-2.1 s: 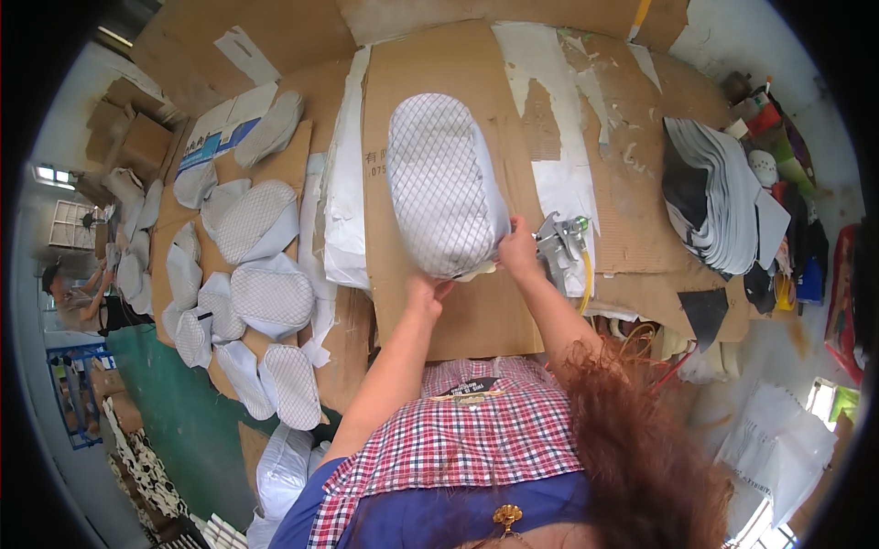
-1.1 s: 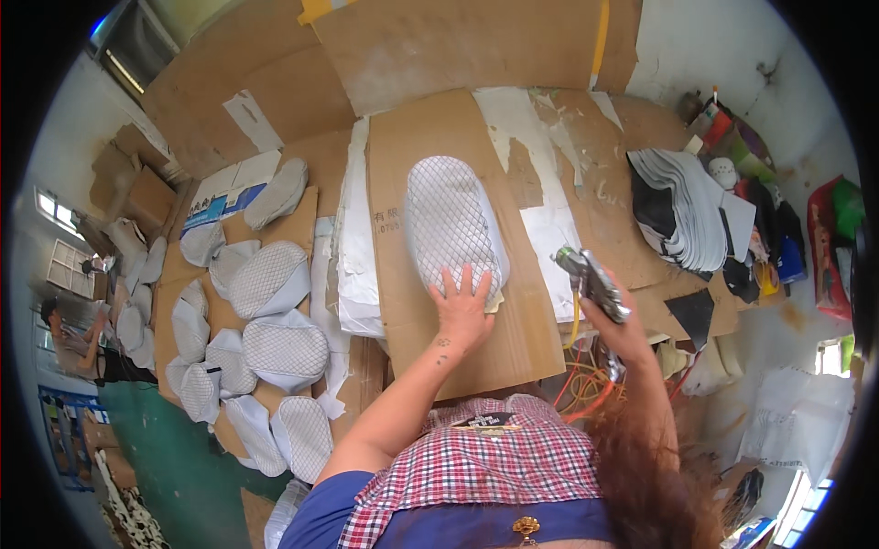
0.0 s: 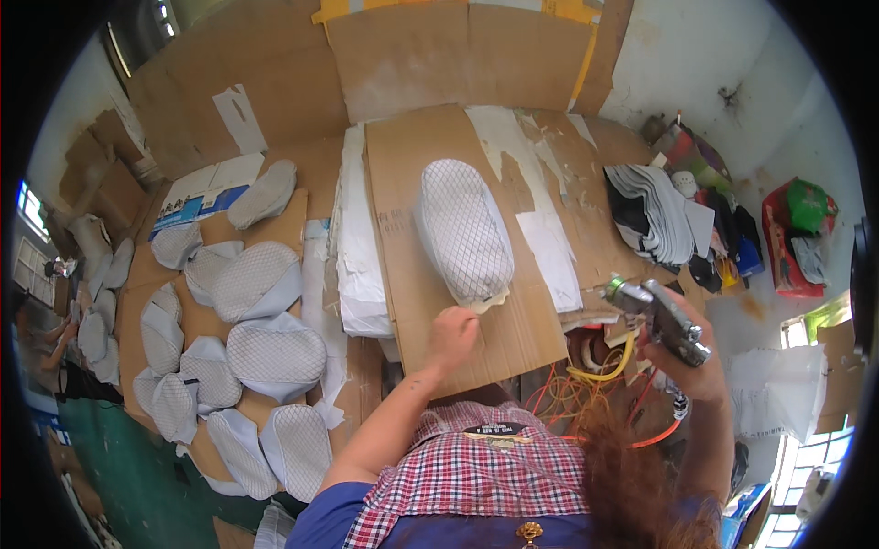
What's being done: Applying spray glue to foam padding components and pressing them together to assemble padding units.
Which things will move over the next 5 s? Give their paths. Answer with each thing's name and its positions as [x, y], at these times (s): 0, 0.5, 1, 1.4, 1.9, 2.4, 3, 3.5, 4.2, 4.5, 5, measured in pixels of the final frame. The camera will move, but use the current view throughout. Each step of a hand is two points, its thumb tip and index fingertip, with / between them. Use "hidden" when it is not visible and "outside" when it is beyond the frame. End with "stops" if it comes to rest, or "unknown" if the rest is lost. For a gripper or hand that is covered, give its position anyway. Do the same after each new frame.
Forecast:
metal spray gun: [662, 316] [679, 390] [698, 383] [701, 321] [704, 265] [668, 255] [564, 255] stops
grey quilted seat cover: [463, 231] [463, 231] [463, 231] [463, 231] [469, 229] [475, 221] [464, 225] [458, 216] [471, 203] [473, 182] [374, 73]
left hand: [472, 325]/[471, 316] [364, 352]/[366, 366] [354, 352]/[350, 364] [425, 324]/[421, 319] [456, 290]/[453, 292] [450, 264]/[450, 266] [438, 283]/[435, 284] [435, 267]/[435, 269] [453, 212]/[452, 215] [453, 171]/[453, 174] [308, 61]/[313, 61]
right hand: [649, 350]/[651, 289] [666, 426]/[675, 358] [681, 428]/[692, 361] [695, 365]/[694, 301] [701, 304]/[695, 253] [656, 279]/[651, 240] [491, 282]/[490, 278] [498, 259]/[501, 262] [497, 264]/[489, 271] [498, 228]/[484, 226] [486, 121]/[474, 113]

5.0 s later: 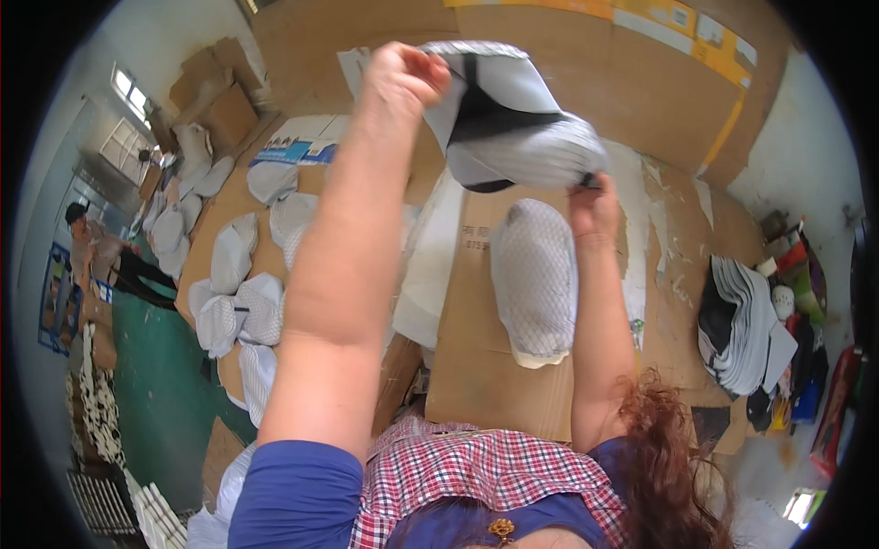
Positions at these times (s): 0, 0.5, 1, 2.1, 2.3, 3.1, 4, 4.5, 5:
metal spray gun: [636, 334] [636, 334] [636, 334] [636, 334] [636, 334] [636, 334] [636, 334] [636, 334] [616, 343]
grey quilted seat cover: [483, 82] [224, 184] [266, 266] stops
grey quilted seat cover: [533, 154] [572, 158] [486, 130] [555, 265] [546, 290] [524, 290] [534, 293] stops
left hand: [405, 57]/[409, 59] [176, 174]/[184, 165] [254, 272]/[260, 270] [526, 298]/[530, 297] [506, 337]/[507, 333] [486, 345]/[495, 341] [492, 348]/[502, 343] [493, 351]/[500, 348] [511, 335]/[499, 317]
right hand: [596, 170]/[587, 156] [648, 128]/[630, 116] [539, 60]/[517, 55] [592, 316]/[580, 306] [569, 348]/[558, 343] [571, 350]/[570, 348] [566, 358]/[566, 352] [565, 360]/[564, 354] [601, 362]/[618, 346]

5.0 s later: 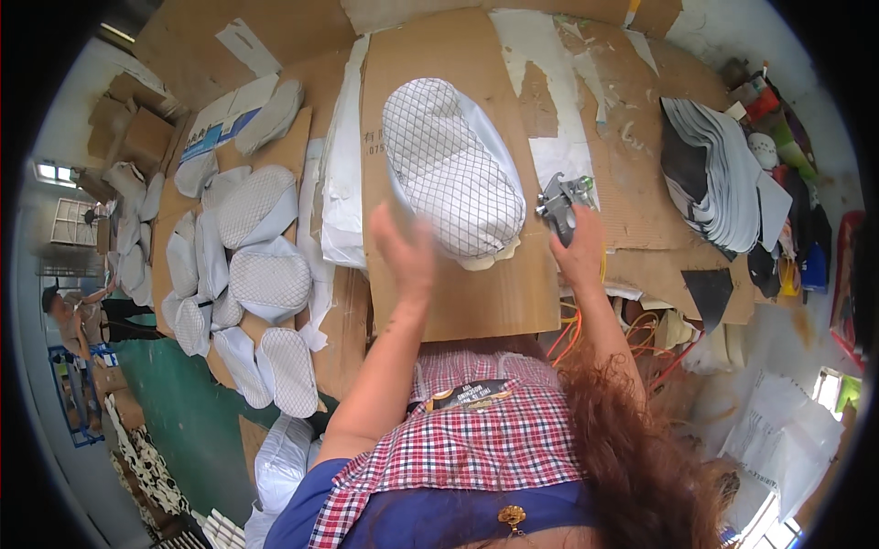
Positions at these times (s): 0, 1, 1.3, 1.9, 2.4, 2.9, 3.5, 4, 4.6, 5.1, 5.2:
metal spray gun: [560, 206] [653, 370] [647, 400] [645, 499] [617, 542] [658, 508] [767, 332] [763, 273] [590, 201] stops
grey quilted seat cover: [450, 169] [451, 173] [440, 186] [418, 219] [418, 219] [418, 219] [456, 183] [468, 182] [434, 142] [351, 55] [315, 27]
left hand: [435, 225]/[418, 211] [497, 261]/[503, 230] [480, 283]/[490, 254] [362, 296]/[361, 285] [359, 292]/[359, 283] [352, 292]/[352, 285] [483, 240]/[479, 243] [473, 230]/[469, 237] [458, 144]/[463, 141] [343, 56]/[352, 58] [289, 35]/[298, 37]
right hand: [559, 235]/[574, 213] [618, 411]/[653, 328] [594, 450]/[644, 369] [580, 539]/[638, 485] outside/[629, 529] outside/[662, 495] [740, 412]/[764, 324] [756, 341]/[762, 254] [513, 201]/[492, 190] [424, 48]/[400, 39] [382, 12]/[366, 7]

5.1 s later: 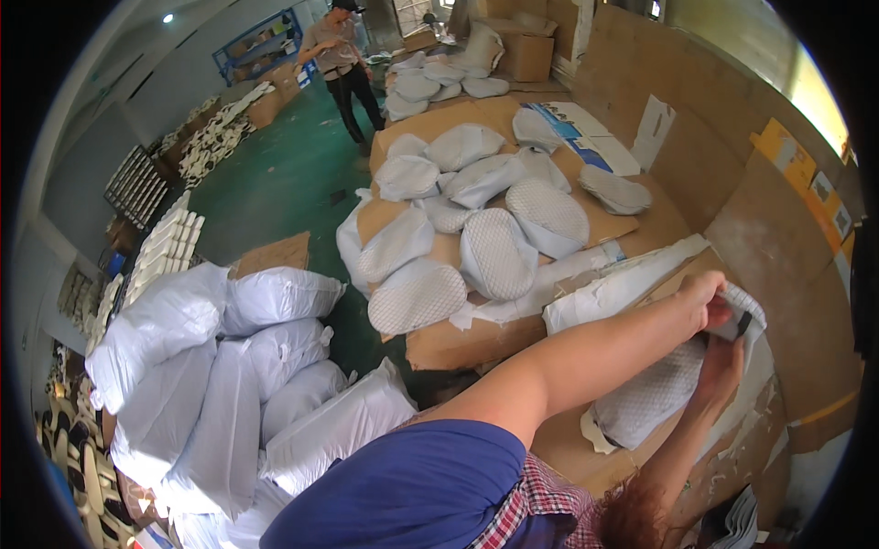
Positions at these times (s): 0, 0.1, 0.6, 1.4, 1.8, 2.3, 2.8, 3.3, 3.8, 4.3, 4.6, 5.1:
grey quilted seat cover: [739, 307] [751, 277] [632, 141] [439, 122] [389, 154] [404, 192] stops
grey quilted seat cover: hidden hidden hidden [667, 228] [712, 267] [716, 234] [696, 362] [656, 377] [636, 383] [640, 388] [646, 392] [630, 382]
left hand: [725, 283]/[725, 289] [733, 241]/[732, 246] [618, 119]/[620, 126] [395, 85]/[401, 85] [393, 163]/[403, 170] [682, 234]/[698, 237] [678, 321]/[697, 320] [607, 360]/[607, 372] [591, 403]/[592, 411] [577, 421]/[581, 428] [598, 412]/[609, 420] [572, 414]/[582, 416]
right hand: [745, 339]/[744, 318] [760, 302]/[758, 284] [698, 171]/[692, 153] [711, 220]/[705, 208] [726, 229]/[717, 221] [784, 236]/[774, 222] [712, 404]/[711, 388] [629, 429]/[620, 420] [616, 454]/[609, 458] [630, 455]/[622, 457] [622, 447]/[614, 447] [606, 450]/[599, 449]

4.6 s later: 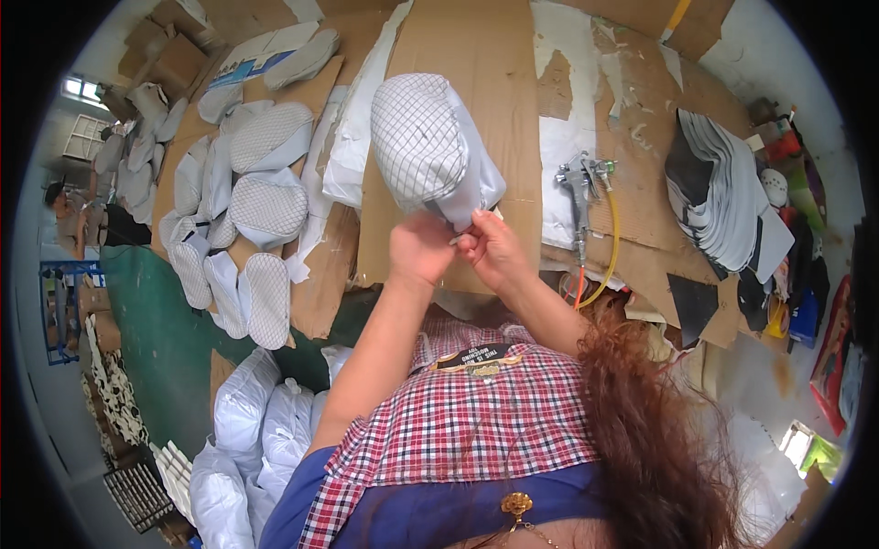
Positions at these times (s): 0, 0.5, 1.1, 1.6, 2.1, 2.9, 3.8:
metal spray gun: [580, 185] [580, 185] [580, 185] [580, 185] [587, 176] [640, 249] [654, 362]
grey quilted seat cover: [433, 148] [430, 157] [447, 152] [466, 123] [488, 118] [480, 126] [477, 125]
left hand: [422, 209]/[438, 204] [425, 231]/[436, 222] [450, 218]/[451, 211] [420, 181]/[429, 174] [472, 174]/[465, 144] [443, 175]/[436, 170] [394, 181]/[394, 181]
right hand: [482, 206]/[476, 214] [491, 220]/[485, 225] [514, 181]/[518, 170] [515, 120]/[533, 112] [568, 207]/[588, 178] [609, 288]/[647, 224] [627, 407]/[670, 319]

